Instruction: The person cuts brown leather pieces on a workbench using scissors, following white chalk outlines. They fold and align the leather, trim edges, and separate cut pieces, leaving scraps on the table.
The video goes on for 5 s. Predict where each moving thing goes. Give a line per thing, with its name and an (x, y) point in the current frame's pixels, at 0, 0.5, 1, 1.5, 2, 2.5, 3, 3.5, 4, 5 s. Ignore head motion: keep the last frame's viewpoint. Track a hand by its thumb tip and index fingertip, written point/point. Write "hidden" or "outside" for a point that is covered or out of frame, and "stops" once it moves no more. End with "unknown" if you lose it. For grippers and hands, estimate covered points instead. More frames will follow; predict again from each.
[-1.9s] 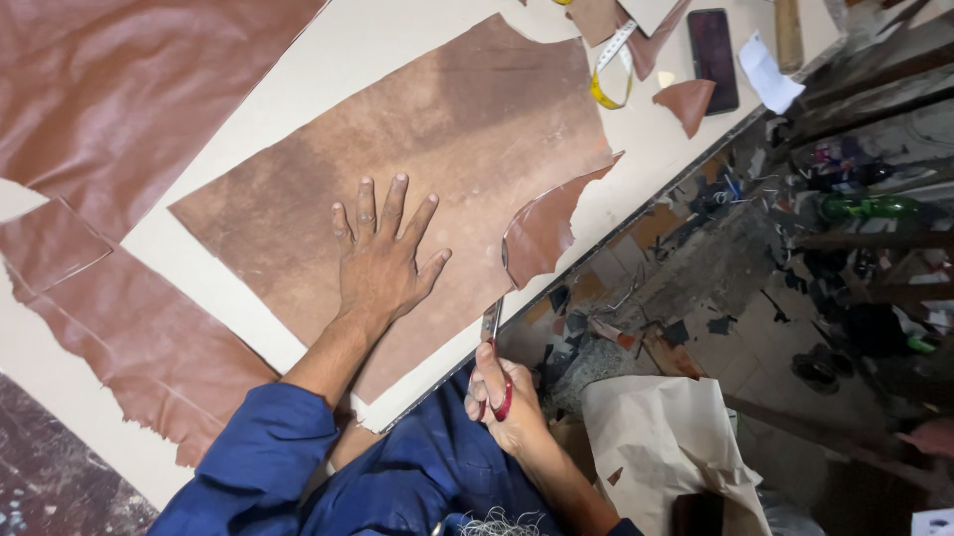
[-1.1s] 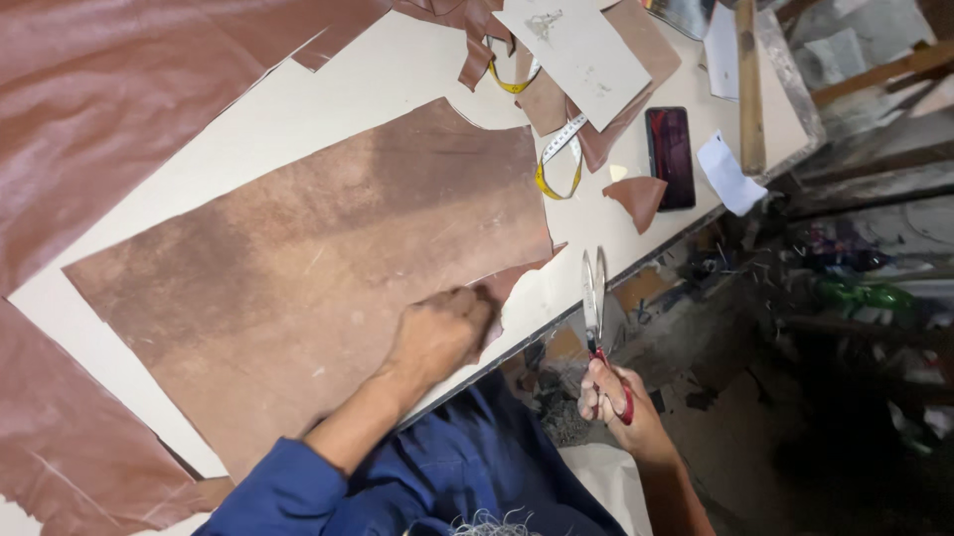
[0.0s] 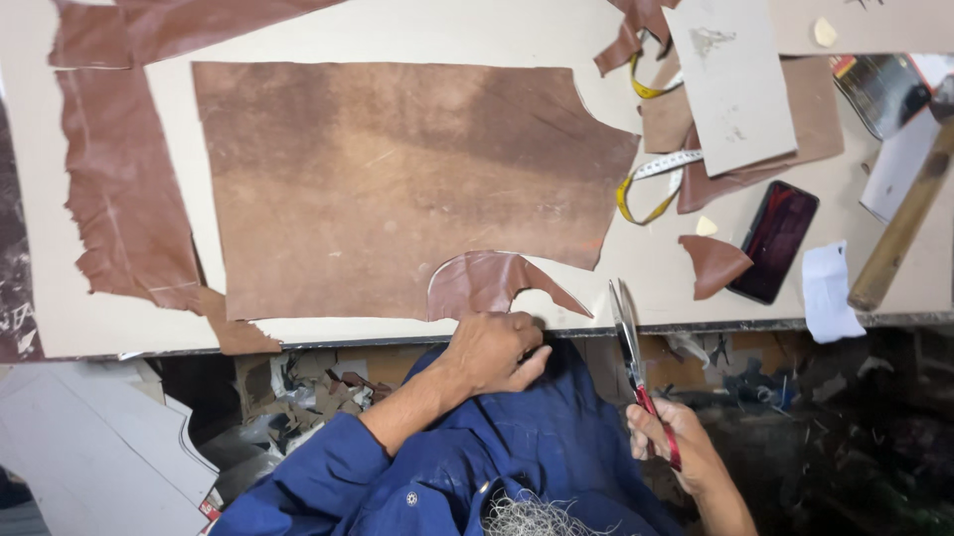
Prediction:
red-handled scissors: (637, 375) (622, 294) (574, 268) (565, 255) (520, 233) (492, 227) (663, 215) (687, 186) (683, 193) (683, 193)
large brown leather panel: (402, 186) (402, 186) (402, 186) (402, 186) (402, 186) (402, 186) (402, 186) (402, 186) (428, 166) (383, 115)
curved leather scrap: (489, 283) (472, 274) (462, 281) (469, 282) (467, 284) (467, 288) (511, 348) hidden hidden hidden
left hand: (544, 352)/(535, 341) (517, 287)/(508, 272) (516, 289)/(508, 279) (520, 291)/(515, 282) (516, 294)/(512, 283) (516, 298)/(516, 287) (490, 346)/(486, 333) (253, 238)/(234, 232) (269, 96)/(197, 57) (95, 133)/(63, 101)
right hand: (632, 407)/(634, 427) (636, 316)/(663, 331) (601, 296)/(634, 286) (595, 271)/(631, 262) (569, 243)/(596, 220) (545, 236)/(573, 198) (654, 247)/(653, 250) (642, 233)/(651, 212) (567, 134)/(609, 80) (708, 101)/(684, 103)

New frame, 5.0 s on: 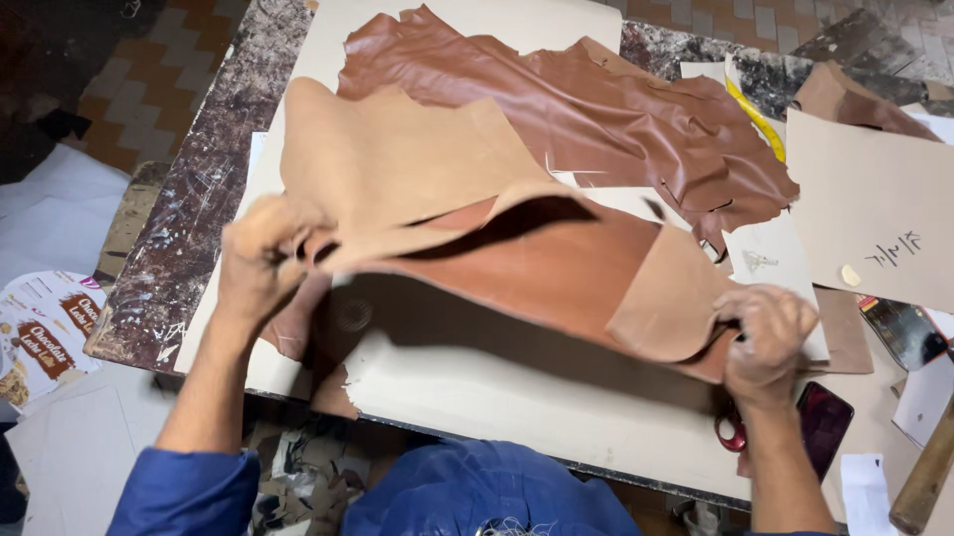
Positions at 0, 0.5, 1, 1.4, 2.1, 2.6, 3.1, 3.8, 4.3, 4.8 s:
large brown leather panel: (522, 283) (491, 335) (464, 373) (464, 373) (464, 373) (464, 373) (480, 395) (549, 333) (584, 331) (555, 328)
tan leather panel with armhole: (402, 164) (364, 238) (353, 241) (440, 281) (436, 283) (436, 283) (436, 283) (436, 283) (436, 283) (540, 302)
small tan leather yoke piece: (671, 298) (613, 330) (613, 330) (613, 330) (613, 330) (613, 330) (613, 330) (634, 327) (510, 297) hidden
narrow tan leather strip: (447, 231) (438, 339) (438, 339) hidden hidden hidden (470, 378) (471, 367) (431, 365) (431, 365)
left hand: (324, 243)/(321, 223) (320, 337)/(327, 319) (452, 386)/(450, 351) (455, 403)/(462, 391) (451, 407)/(458, 391) (491, 444)/(493, 429) (400, 392)/(406, 350) (369, 351)/(323, 307) (371, 338)/(346, 323) (511, 346)/(506, 283)
right hand: (742, 318)/(723, 315) (597, 340)/(589, 326) (444, 217)/(449, 206) (537, 321)/(569, 294) (475, 358)/(475, 318) (529, 448)/(515, 402) (544, 406)/(555, 373) (632, 378)/(636, 368) (498, 363)/(494, 331) (631, 390)/(638, 372)

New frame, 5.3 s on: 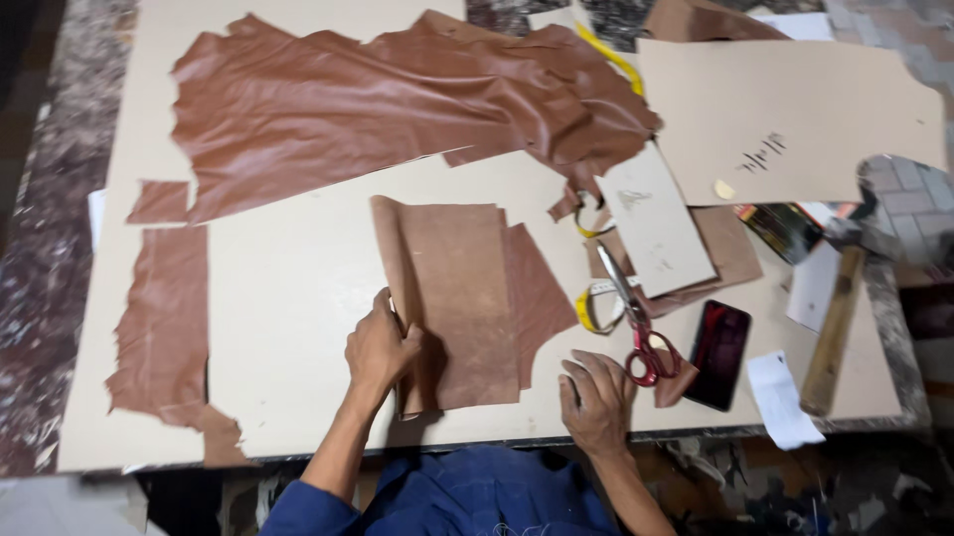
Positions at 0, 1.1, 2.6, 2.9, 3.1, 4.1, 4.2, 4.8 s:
large brown leather panel: (459, 305) (533, 351) hidden hidden (739, 227) stops
long ragged leather offcut: (161, 320) (161, 320) (197, 330) (250, 357) (253, 275) (355, 325) (371, 324) (378, 316)
left hand: (418, 327)/(388, 288) (533, 355)/(527, 296) (267, 404)/(273, 391) (221, 416)/(232, 406) (217, 347)/(221, 338) (463, 383)/(455, 334) (409, 341)/(382, 297) (426, 373)/(425, 331)
right hand: (563, 378)/(567, 364) (616, 339)/(565, 333) (365, 358)/(328, 314) (343, 319)/(324, 319) (426, 270)/(398, 259) (451, 297)/(462, 289) (466, 297)/(478, 284) (461, 309)/(476, 295)

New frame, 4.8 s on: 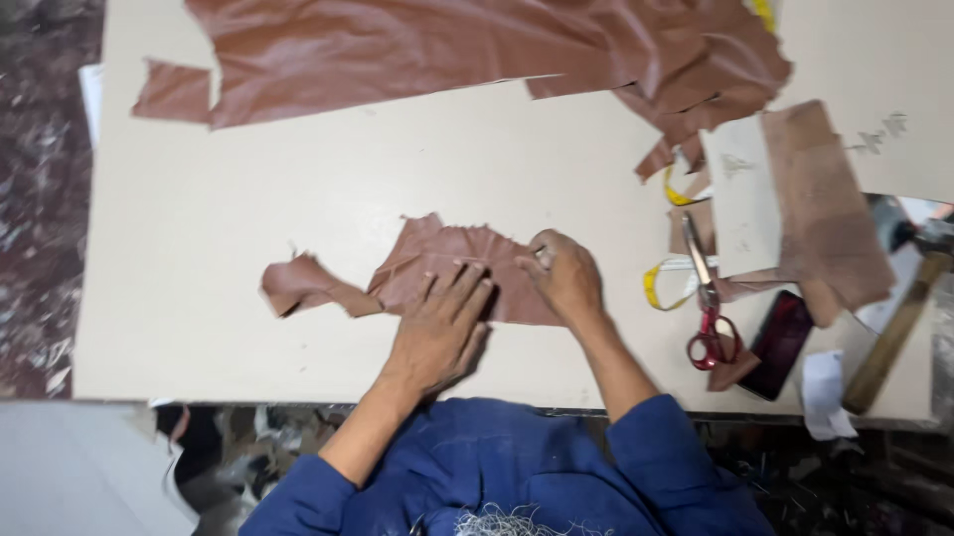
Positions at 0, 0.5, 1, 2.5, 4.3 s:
long ragged leather offcut: (455, 271) (526, 288) stops
orange and black printed card template: (899, 223) (899, 223) (899, 223) (831, 135) hidden
left hand: (481, 329)/(485, 284) (522, 337)/(529, 287) (408, 269)/(390, 228) (451, 256)/(433, 231) (436, 254)/(420, 226)
right hand: (518, 261)/(536, 248) (538, 235)/(548, 226) (560, 278)/(559, 267) (877, 153)/(878, 135) (766, 10)/outside

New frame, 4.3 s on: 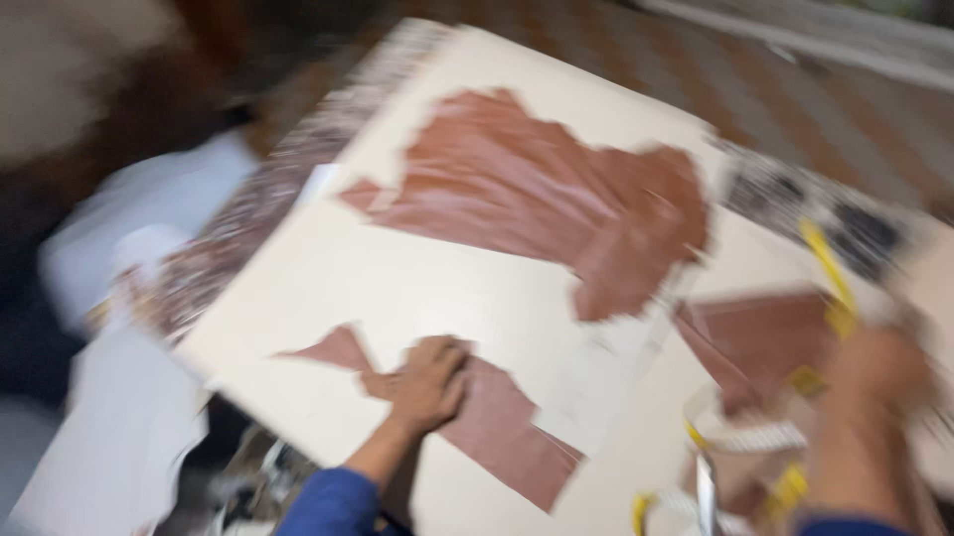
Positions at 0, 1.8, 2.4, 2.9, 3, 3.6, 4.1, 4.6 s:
orange and black printed card template: hidden (752, 475) (477, 425) (482, 424) (475, 424) (481, 426) (475, 425) (472, 440)
left hand: (463, 380)/(462, 352) (469, 489)/(472, 428) (452, 362)/(441, 350) (441, 351)/(445, 341) (418, 321)/(422, 314) (430, 370)/(430, 360) (405, 313)/(406, 307) (417, 435)/(418, 401)
right hand: (821, 317)/(867, 295) (780, 534)/(805, 505) (406, 440)/(436, 398) (406, 438)/(437, 399) (405, 439)/(434, 394) (404, 437)/(437, 396) (403, 435)/(435, 391) (477, 529)/(502, 504)

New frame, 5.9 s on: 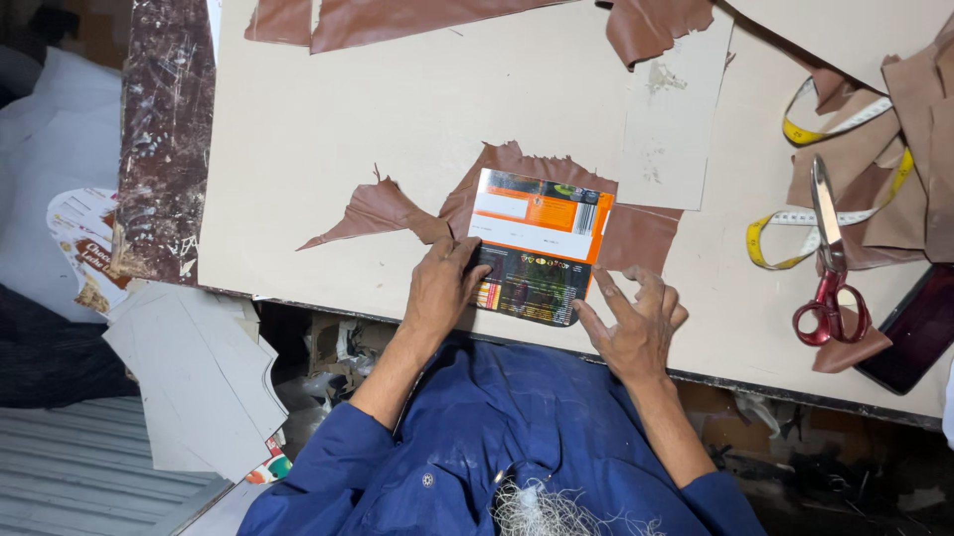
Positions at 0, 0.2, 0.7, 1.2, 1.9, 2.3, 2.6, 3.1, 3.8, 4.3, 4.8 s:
tailor's chalk piece: hidden hidden hidden hidden hidden hidden hidden (888, 284) (629, 161) (467, 241) hidden
left hand: (485, 268)/(474, 238) (486, 268)/(475, 238) (486, 270)/(475, 238) (489, 272)/(476, 240) (509, 273)/(564, 239) (558, 276)/(577, 234) (561, 278)/(572, 231) (556, 278)/(565, 232) (578, 281)/(580, 225) (572, 281)/(560, 247) (572, 281)/(563, 226)
right hand: (576, 312)/(595, 272) (575, 309)/(596, 272) (575, 309)/(595, 273) (576, 310)/(597, 272) (644, 297)/(651, 277) (884, 318)/(888, 306) (834, 301)/(852, 291) (890, 271)/(901, 258) (632, 163)/(628, 155) (484, 235)/(467, 232) (497, 175)/(479, 179)

